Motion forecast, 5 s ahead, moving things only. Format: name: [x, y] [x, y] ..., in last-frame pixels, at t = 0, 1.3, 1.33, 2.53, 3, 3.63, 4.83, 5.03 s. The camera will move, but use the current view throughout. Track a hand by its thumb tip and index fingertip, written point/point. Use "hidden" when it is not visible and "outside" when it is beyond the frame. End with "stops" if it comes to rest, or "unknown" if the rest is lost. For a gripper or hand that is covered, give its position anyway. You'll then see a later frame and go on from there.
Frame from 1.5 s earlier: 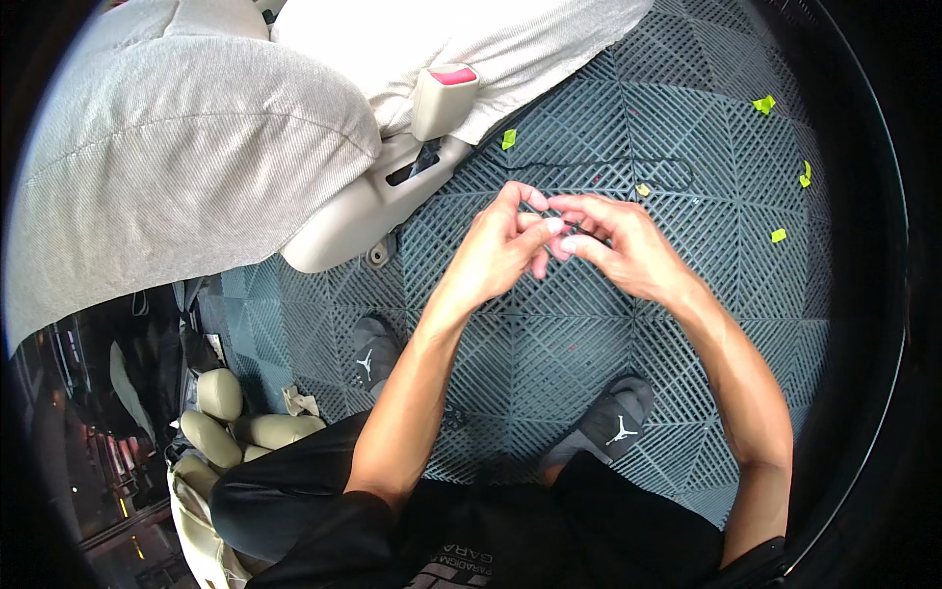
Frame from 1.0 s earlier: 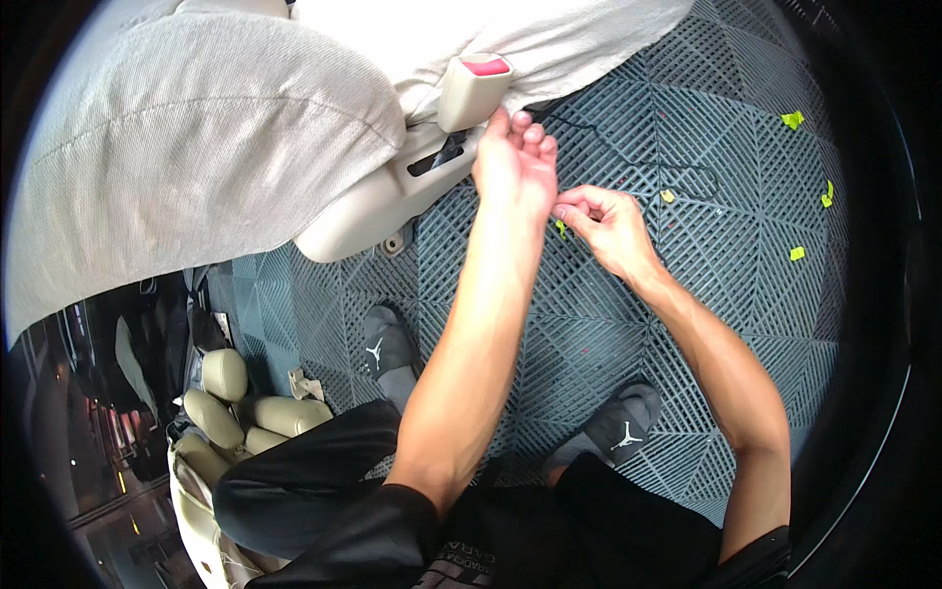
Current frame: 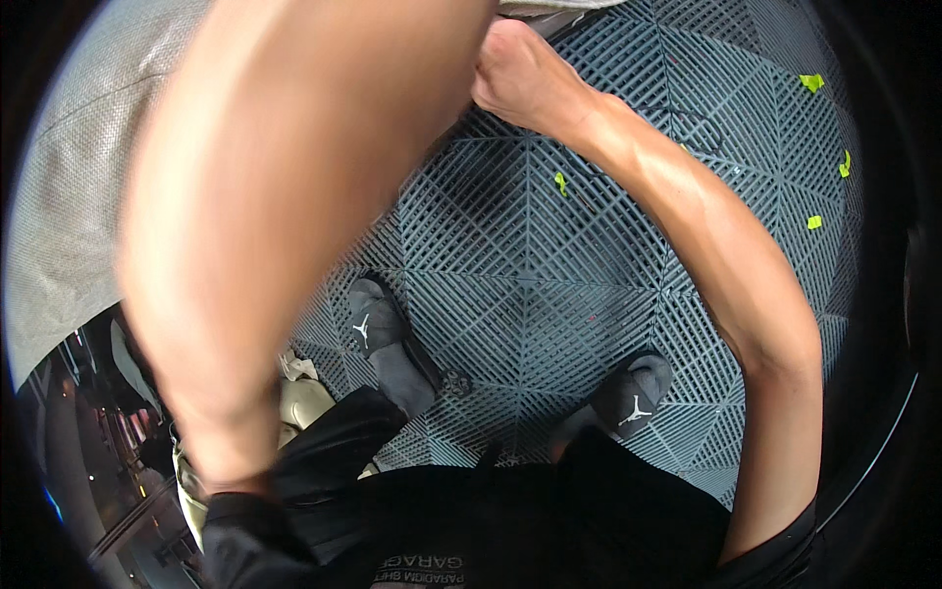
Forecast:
thin black cord: [692, 144] [636, 107] [654, 112] [706, 119] [656, 122] [569, 136] [564, 155] [562, 152]
left hand: [432, 4]/outside [386, 42]/outside [404, 41]/[408, 2] [501, 194]/[502, 180] [477, 130]/[482, 105] [446, 122]/[450, 96] [448, 110]/[467, 75] [461, 103]/[484, 73]
right hand: [435, 64]/[434, 52] [413, 70]/[394, 62] [424, 66]/[402, 57] [449, 74]/[444, 61] [495, 68]/[493, 58] [498, 39]/[462, 27] [497, 68]/[522, 68] [490, 70]/[518, 73]

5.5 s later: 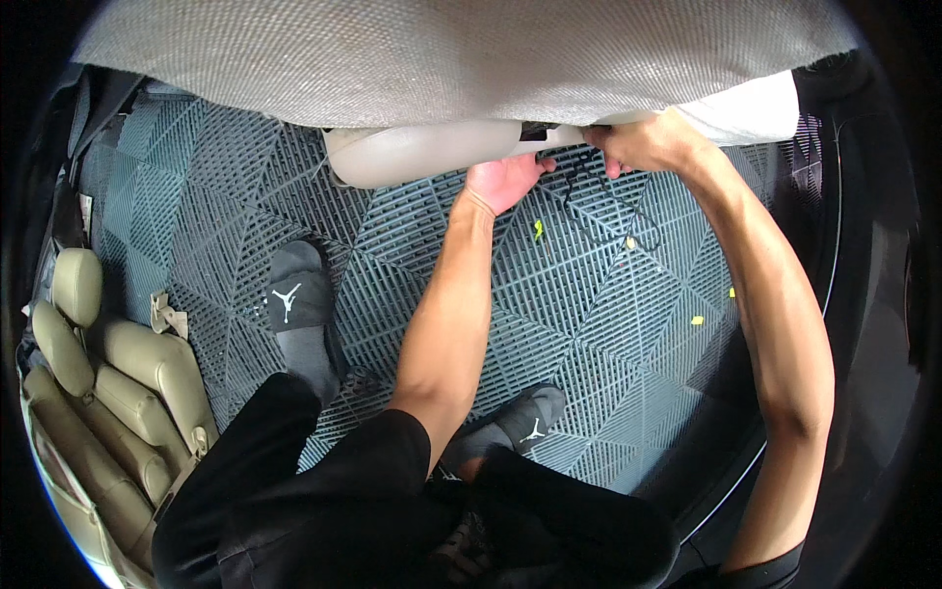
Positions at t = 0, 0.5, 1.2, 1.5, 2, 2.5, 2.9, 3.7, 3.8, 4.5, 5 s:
thin black cord: [592, 218] [602, 224] [591, 206] [598, 216] [596, 220] [597, 209] [597, 209] [609, 208] stops
left hand: [498, 118]/[539, 111] [504, 116]/[537, 119] [489, 117]/[527, 101] [495, 119]/[527, 112] [503, 125]/[528, 117] [509, 137]/[539, 106] [498, 140]/[532, 111] [536, 107]/[563, 108] [540, 112]/[560, 111] [519, 102]/[549, 96] [517, 109]/[552, 94]
right hand: [590, 142]/[588, 139] [590, 120]/[578, 121] [581, 126]/[579, 125] [570, 120]/[560, 116] [583, 122]/[574, 127] [571, 133]/[568, 143] [570, 135]/[568, 124] [588, 140]/[575, 130] [592, 137]/[580, 127] [596, 134]/[586, 123] [593, 129]/[584, 118]

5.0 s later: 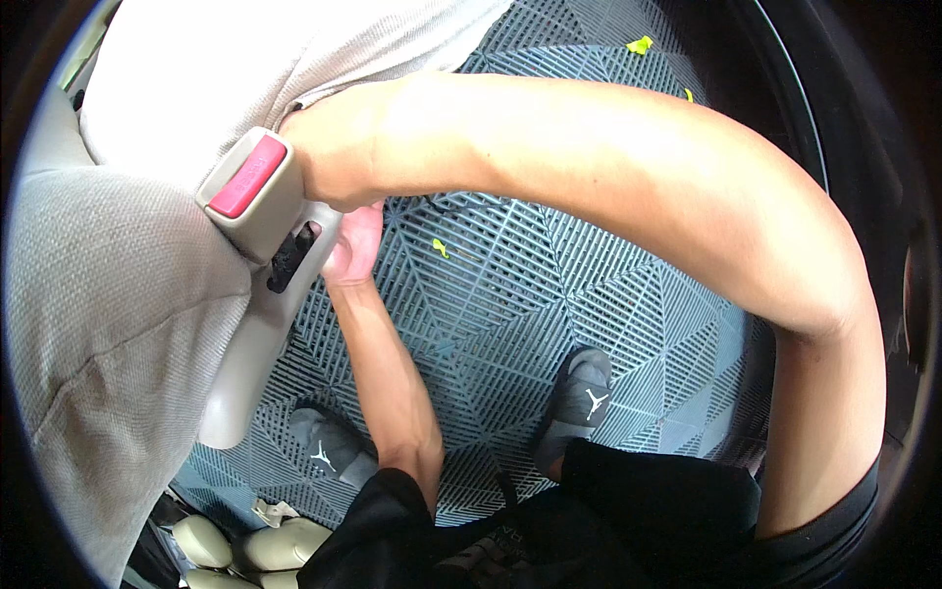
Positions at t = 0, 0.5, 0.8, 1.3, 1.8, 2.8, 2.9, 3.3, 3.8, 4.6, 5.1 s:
thin black cord: [449, 206] hidden hidden hidden hidden hidden hidden hidden hidden hidden [466, 174]
left hand: [297, 209]/[319, 145] [285, 199]/[313, 144] [285, 195]/[314, 143] [288, 203]/[314, 146] [286, 202]/[313, 147] [294, 200]/[316, 147] [295, 204]/[317, 147] [291, 213]/[313, 152] [294, 207]/[315, 157] [295, 203]/[318, 155] [304, 212]/[323, 169]
right hand: [345, 169]/[336, 163] [341, 162]/[332, 156] [338, 163]/[329, 158] [343, 167]/[333, 161] [337, 178]/[326, 170] [327, 180]/[317, 172] [327, 179]/[317, 171] [331, 183]/[321, 174] [331, 183]/[337, 181] [336, 177]/[335, 176] [369, 235]/[356, 227]

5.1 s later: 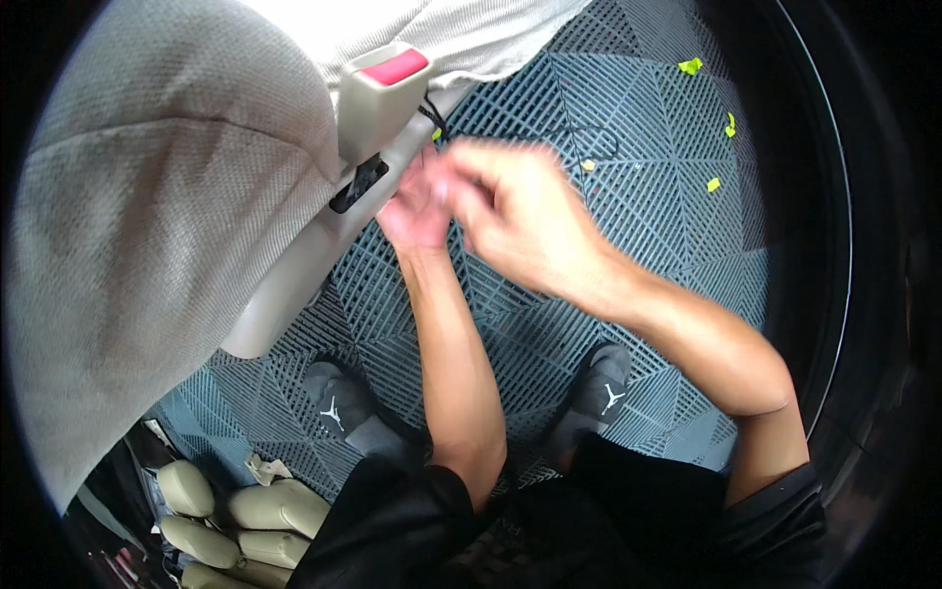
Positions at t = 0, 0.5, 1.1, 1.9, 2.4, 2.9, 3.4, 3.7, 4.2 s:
thin black cord: [581, 135] [581, 135] [581, 135] [581, 135] [581, 135] [581, 135] [566, 153] [562, 153] [546, 148]
left hand: [373, 161]/[398, 126] [372, 170]/[394, 129] [381, 165]/[400, 138] [385, 149]/[405, 137] [387, 156]/[405, 143] [379, 157]/[396, 141] [379, 148]/[396, 130] [388, 146]/[398, 134] [404, 174]/[409, 165]
right hand: [449, 177]/[436, 170] [417, 188]/[405, 182] [398, 187]/[376, 219] [393, 186]/[377, 213] [390, 186]/[375, 213] [384, 188]/[368, 216] [382, 190]/[366, 215] [380, 191]/[369, 222] [366, 209]/[363, 225]

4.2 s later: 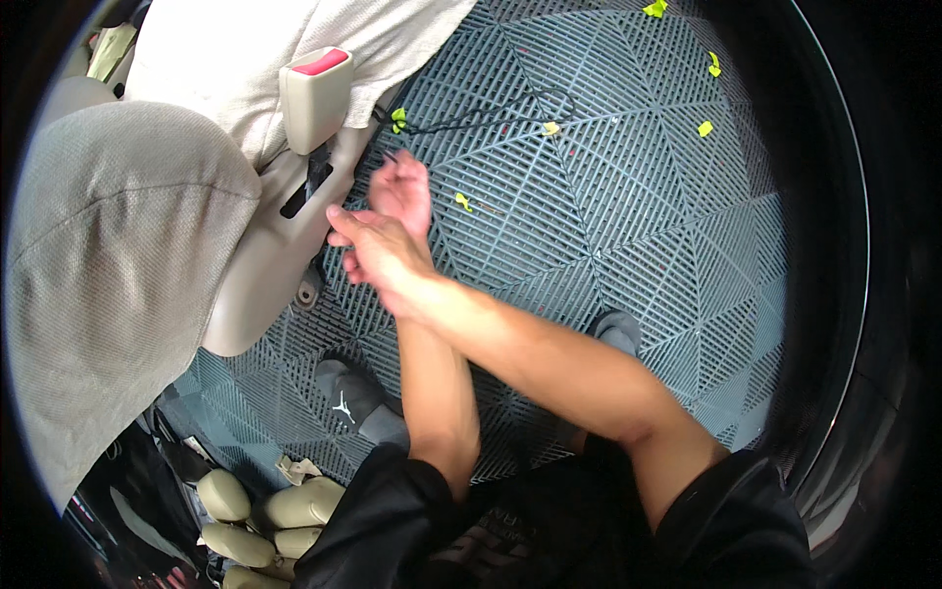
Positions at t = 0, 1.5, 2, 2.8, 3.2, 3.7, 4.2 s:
thin black cord: [483, 118] [484, 357] [441, 367] [464, 363] [490, 366] stops
left hand: [378, 170]/[382, 161] [443, 292]/[453, 309] [392, 341]/[386, 341] [408, 391]/[400, 386] [374, 271]/[363, 245] [359, 189]/[354, 144] [380, 188]/[334, 127]
right hand: [334, 210]/[339, 225] [399, 197]/[414, 205] [377, 101]/[386, 87] [398, 111]/[373, 106] [383, 118]/[358, 112] [386, 123]/[375, 118] [377, 177]/[376, 152]

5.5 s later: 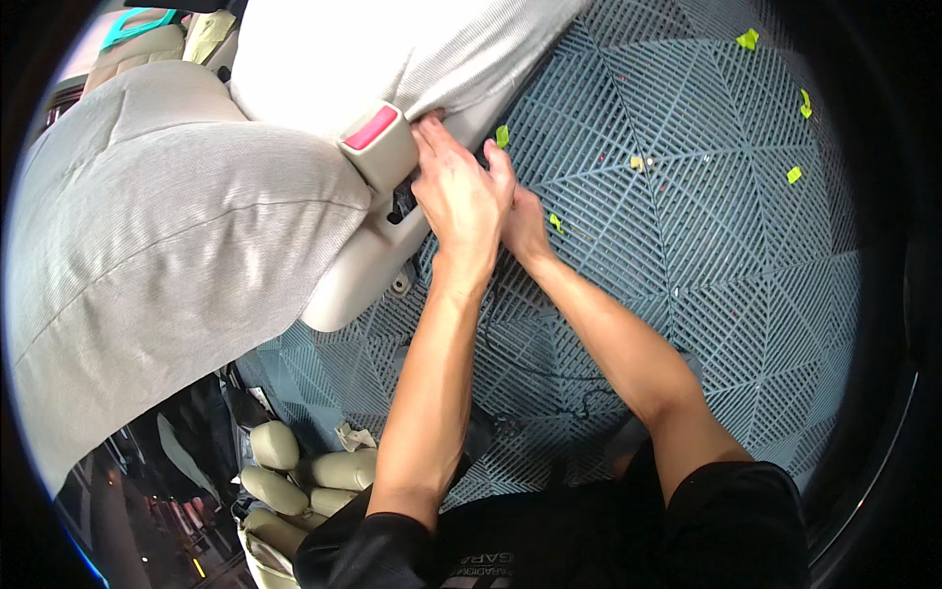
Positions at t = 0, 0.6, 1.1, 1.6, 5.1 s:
car seat with light gray fabric cover: [287, 177] [287, 177] [307, 143] [295, 117] hidden
thin black cord: [523, 368] [466, 324] [466, 324] [466, 324] [555, 292]
left hand: [492, 149]/[444, 114] [487, 214]/[473, 167] [258, 347]/[253, 345] [242, 341]/[229, 351] unknown
right hand: [492, 194]/[493, 192] [500, 128]/[524, 98] [441, 243]/[401, 230] [431, 225]/[395, 206] [540, 221]/[557, 214]

